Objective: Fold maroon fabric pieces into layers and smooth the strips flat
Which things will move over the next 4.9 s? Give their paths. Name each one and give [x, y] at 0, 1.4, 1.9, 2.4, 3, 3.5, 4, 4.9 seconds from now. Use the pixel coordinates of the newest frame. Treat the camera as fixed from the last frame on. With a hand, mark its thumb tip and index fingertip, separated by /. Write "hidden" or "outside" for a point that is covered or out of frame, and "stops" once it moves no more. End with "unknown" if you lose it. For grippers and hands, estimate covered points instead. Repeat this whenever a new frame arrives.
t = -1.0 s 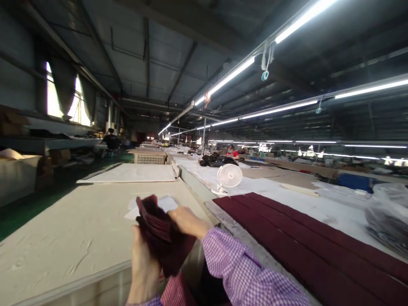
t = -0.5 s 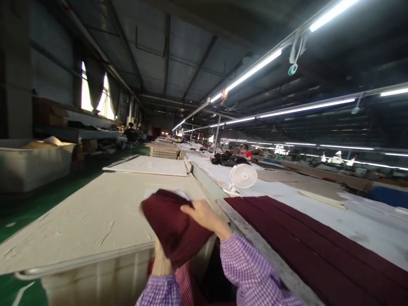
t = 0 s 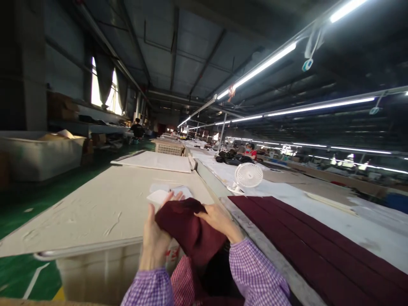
stack of maroon fabric pieces: [190, 229] [198, 218] [164, 217] [192, 213] [225, 242] [245, 272] [259, 242] [247, 268]
small maroon fabric piece: hidden hidden hidden [162, 218] [183, 225] stops
left hand: [153, 201]/[172, 194] [195, 216]/[192, 211] [157, 214]/[159, 213] [158, 210]/[155, 208] [225, 228]/[225, 223] [241, 246]/[234, 243] unknown
right hand: [197, 208]/[200, 206] [206, 214]/[209, 202] [171, 210]/[173, 208] [199, 207]/[197, 215] [241, 225]/[232, 224] [263, 253]/[253, 243] [270, 229]/[266, 220] [262, 249]/[259, 244]

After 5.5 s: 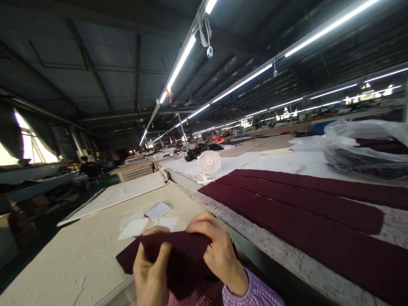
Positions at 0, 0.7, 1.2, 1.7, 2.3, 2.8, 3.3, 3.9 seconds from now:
stack of maroon fabric pieces: [183, 259] [172, 250] [190, 242] [195, 244] [191, 236] [185, 247] [183, 236] [185, 241]
left hand: [174, 239]/[170, 233] [170, 236]/[168, 233] [173, 237]/[170, 229] [179, 235]/[181, 229] [179, 237]/[179, 226] [168, 230]/[172, 221] [174, 229]/[179, 223] [175, 234]/[177, 229]
right hand: [192, 232]/[184, 230] [190, 236]/[183, 233] [192, 224]/[188, 220] [200, 220]/[195, 222] [195, 231]/[191, 222] [197, 222]/[197, 217] [196, 223]/[199, 202] [194, 228]/[195, 225]

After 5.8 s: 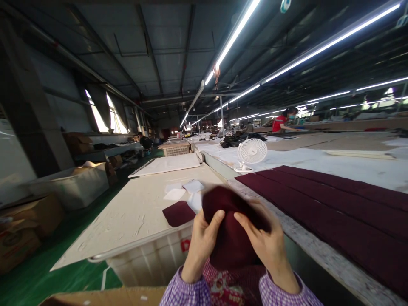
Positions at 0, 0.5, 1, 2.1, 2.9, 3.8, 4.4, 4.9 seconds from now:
stack of maroon fabric pieces: [231, 228] [246, 242] [233, 225] [233, 228] [231, 223] [236, 226] [234, 225] [232, 230]
left hand: [222, 213]/[228, 200] [228, 220]/[233, 208] [222, 214]/[226, 205] [224, 209]/[226, 205] [223, 218]/[224, 208] [228, 221]/[227, 208] [225, 219]/[225, 208] [224, 222]/[224, 210]
right hand: [242, 212]/[237, 209] [245, 212]/[238, 207] [243, 215]/[240, 204] [245, 202]/[246, 190] [243, 215]/[243, 199] [246, 216]/[249, 215] [245, 212]/[249, 222] [244, 214]/[246, 200]

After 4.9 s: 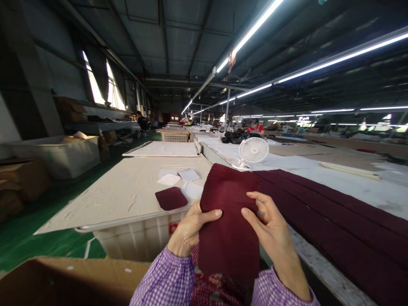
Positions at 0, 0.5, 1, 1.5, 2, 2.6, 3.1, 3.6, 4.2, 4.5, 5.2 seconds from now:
stack of maroon fabric pieces: [229, 221] [228, 217] [224, 219] [224, 220] [224, 220] [222, 225] [221, 223] [221, 218] [220, 223] [221, 224] [219, 215]
left hand: [225, 212]/[224, 201] [223, 209]/[222, 199] [219, 207]/[219, 199] [220, 210]/[219, 201] [220, 210]/[219, 200] [219, 215]/[220, 202] [219, 216]/[221, 201] [215, 207]/[215, 198] [216, 214]/[218, 202] [218, 219]/[220, 205] [218, 202]/[214, 197]
right hand: [244, 208]/[247, 195] [242, 208]/[244, 215] [239, 208]/[240, 212] [240, 209]/[242, 202] [237, 207]/[238, 212] [239, 207]/[244, 192] [237, 208]/[240, 195] [236, 206]/[238, 218] [237, 208]/[242, 196] [239, 209]/[242, 195] [230, 204]/[234, 204]

